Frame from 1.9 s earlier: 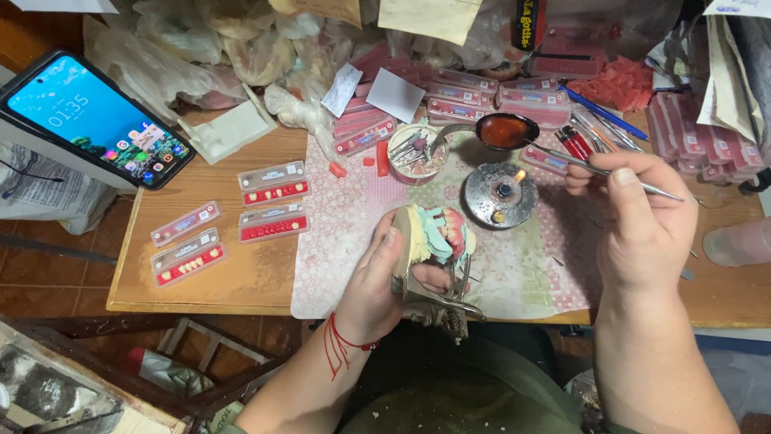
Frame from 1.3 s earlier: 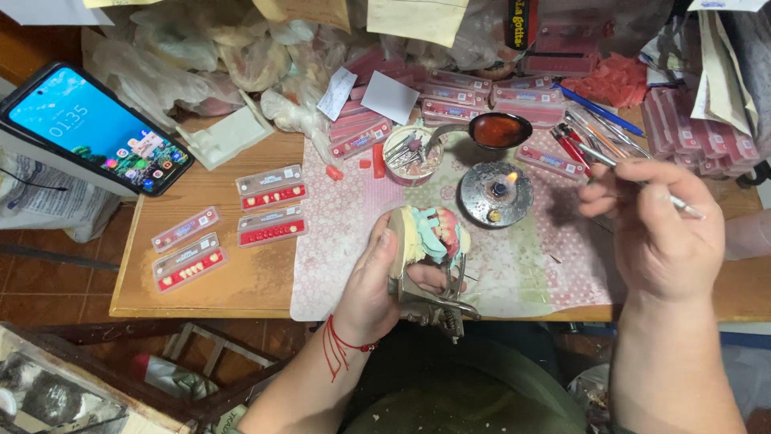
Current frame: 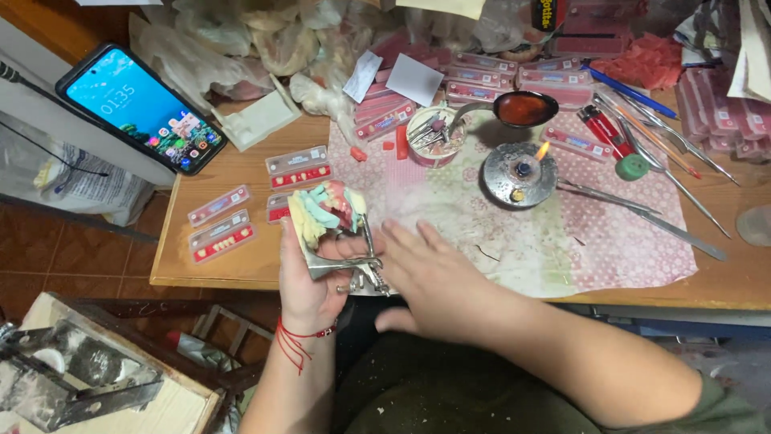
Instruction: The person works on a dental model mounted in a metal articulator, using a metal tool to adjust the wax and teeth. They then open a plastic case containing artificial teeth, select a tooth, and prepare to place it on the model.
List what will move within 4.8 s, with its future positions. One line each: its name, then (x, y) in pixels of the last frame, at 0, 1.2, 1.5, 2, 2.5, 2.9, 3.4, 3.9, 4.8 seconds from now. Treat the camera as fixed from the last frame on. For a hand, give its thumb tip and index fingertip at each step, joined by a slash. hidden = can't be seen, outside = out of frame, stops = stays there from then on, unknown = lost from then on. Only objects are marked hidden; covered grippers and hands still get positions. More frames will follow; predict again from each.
dental model in metal articulator: (333, 229) (332, 232) (340, 229) (352, 227) (343, 242) (349, 244) (356, 236) (385, 227) (394, 218)
left hand: (286, 225)/(354, 221) (292, 221)/(343, 201) (294, 217)/(349, 216) (300, 215)/(357, 199) (297, 234)/(322, 202) (310, 274)/(332, 194) (379, 271)/(322, 207) (394, 254)/(366, 222) (389, 262)/(388, 231)
right hand: (379, 332)/(371, 252) outside (727, 404)/(733, 403) (630, 327)/(625, 310) (455, 235)/(454, 238) (458, 235)/(457, 239) (458, 236)/(458, 239) (406, 294)/(412, 212) (411, 268)/(423, 221)

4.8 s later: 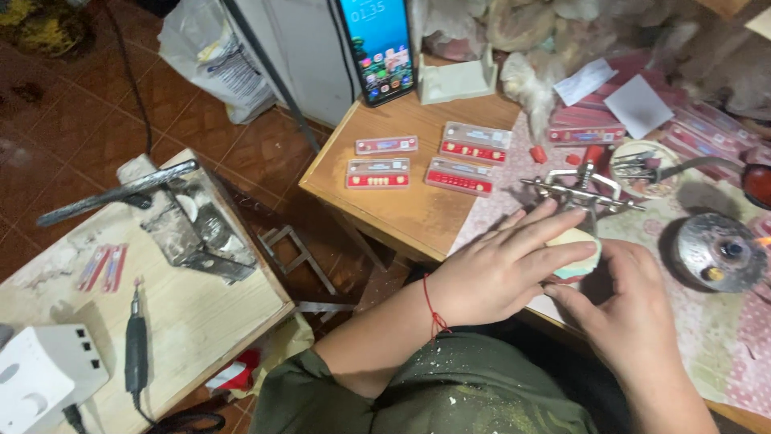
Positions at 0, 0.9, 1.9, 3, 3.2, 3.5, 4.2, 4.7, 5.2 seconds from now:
clear tooth case with a row of front teeth: (378, 174) (394, 171) hidden (430, 192) (410, 192) stops
left hand: (550, 275)/(586, 247) (381, 174)/(392, 162) (413, 203)/(412, 206) (424, 182)/(419, 184) (376, 161)/(375, 168) (366, 179)/(357, 183) (385, 160)/(387, 163) (420, 131)/(421, 136) (459, 130)/(452, 140)
right hand: (551, 290)/(588, 251) (440, 305)/(467, 293) (399, 273)/(430, 246) (411, 260)/(446, 234) (415, 256)/(451, 248) (419, 251)/(449, 254) (425, 244)/(455, 251) (441, 230)/(452, 211) (437, 186)/(477, 150)

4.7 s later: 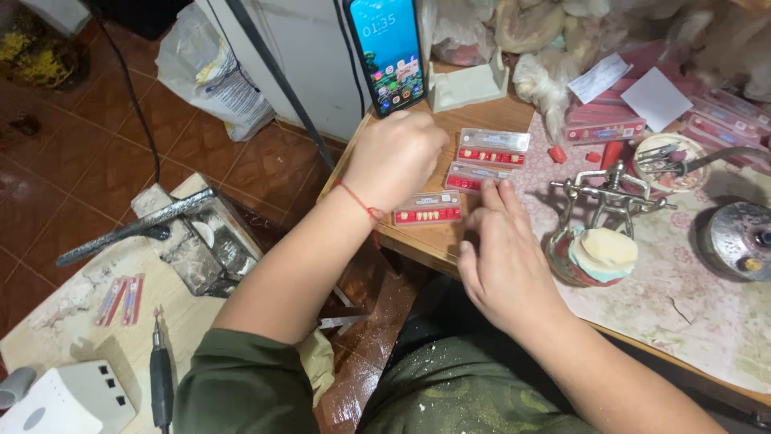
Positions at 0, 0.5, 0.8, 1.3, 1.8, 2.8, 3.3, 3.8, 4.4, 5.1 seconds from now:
clear tooth case with a row of front teeth: (428, 209) (428, 209) (428, 209) (428, 209) (428, 209) (428, 206) (427, 205) (425, 206) (425, 208) (451, 205)
clear tooth case with a few scattered teeth: (493, 147) (500, 143) (498, 148) (497, 149) (498, 147) (490, 147) (490, 147) (490, 147) (490, 147) (517, 148)
left hand: (432, 147)/(433, 152) (470, 142)/(463, 152) (468, 142)/(461, 148) (467, 148)/(461, 150) (469, 150)/(462, 152) (408, 215)/(403, 210) (406, 217)/(404, 219) (413, 204)/(410, 202) (423, 180)/(428, 180) (506, 148)/(496, 156)
right hand: (462, 246)/(471, 226) (453, 201)/(489, 160) (453, 201)/(488, 162) (453, 205)/(489, 161) (452, 205)/(489, 162) (437, 266)/(425, 220) (441, 267)/(427, 220) (442, 268)/(428, 222) (442, 263)/(430, 220) (440, 219)/(493, 201)

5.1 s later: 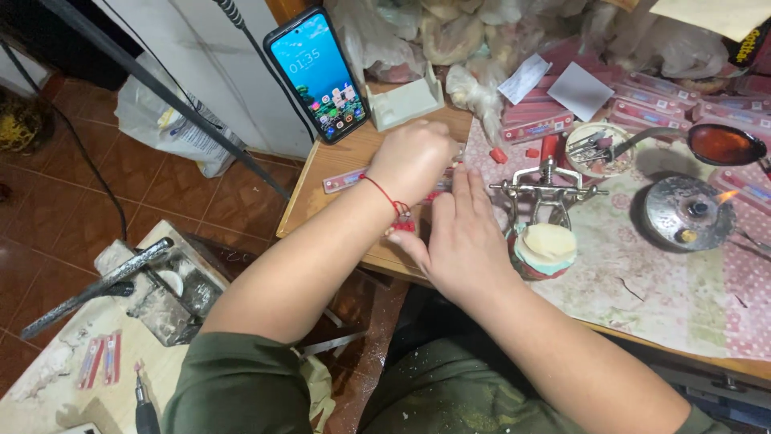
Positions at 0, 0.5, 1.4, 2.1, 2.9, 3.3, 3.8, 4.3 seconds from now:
clear tooth case with a few scattered teeth: (455, 156) hidden hidden (442, 154) (426, 155) stops
left hand: (449, 155)/(441, 164) (447, 157)/(436, 166) (449, 161)/(444, 163) (406, 140)/(410, 147) (402, 226)/(401, 225) (408, 219)/(398, 217) (398, 211)/(403, 215) (398, 238)/(399, 224)
right hand: (389, 235)/(440, 210) (390, 223)/(435, 206) (391, 227)/(433, 212) (393, 242)/(438, 215) (415, 266)/(410, 230) stops

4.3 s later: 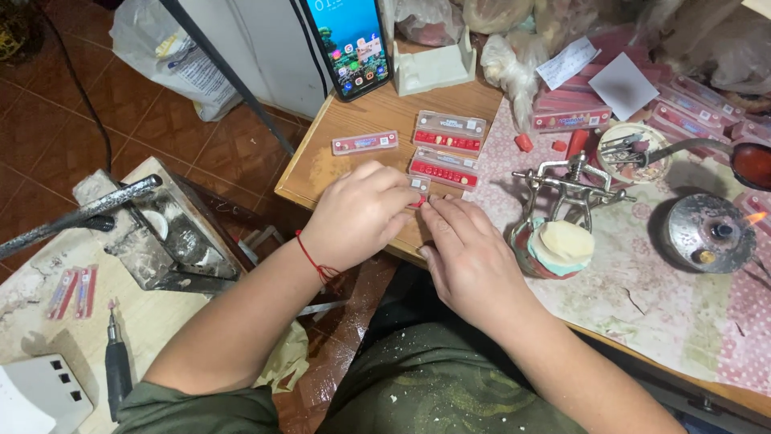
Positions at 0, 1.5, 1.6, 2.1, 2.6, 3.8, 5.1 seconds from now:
clear tooth case with a row of front teeth: (416, 190) (390, 204) (393, 210) (399, 216) (394, 218) outside hidden
left hand: (408, 215)/(412, 200) (379, 234)/(376, 188) (383, 239)/(379, 194) (394, 224)/(394, 214) (389, 236)/(394, 224) (452, 254)/(447, 238) (423, 129)/(433, 101)
right hand: (424, 250)/(424, 208) (431, 244)/(424, 209) (430, 233)/(431, 190) (431, 217)/(422, 219) (431, 235)/(418, 229) outside unknown

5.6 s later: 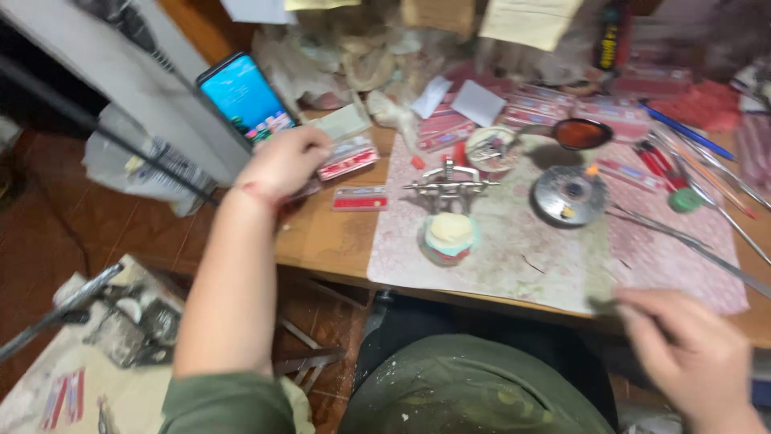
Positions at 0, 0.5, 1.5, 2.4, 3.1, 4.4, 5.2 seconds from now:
clear tooth case with a few scattered teeth: (347, 158) outside hidden hidden hidden hidden hidden
small artificial tooth: (278, 235) (278, 235) (278, 235) hidden hidden (463, 377) hidden
left hand: (325, 151)/(330, 154) (608, 422)/(611, 424) (436, 362)/(439, 340) (292, 231)/(291, 221) (287, 224)/(284, 226) (469, 396)/(465, 398) (218, 432)/(221, 430)
right hand: (625, 309)/(618, 301) outside/(607, 415) (689, 399)/outside (524, 275)/(504, 274) (490, 302)/(509, 307) (479, 396)/(463, 388) outside

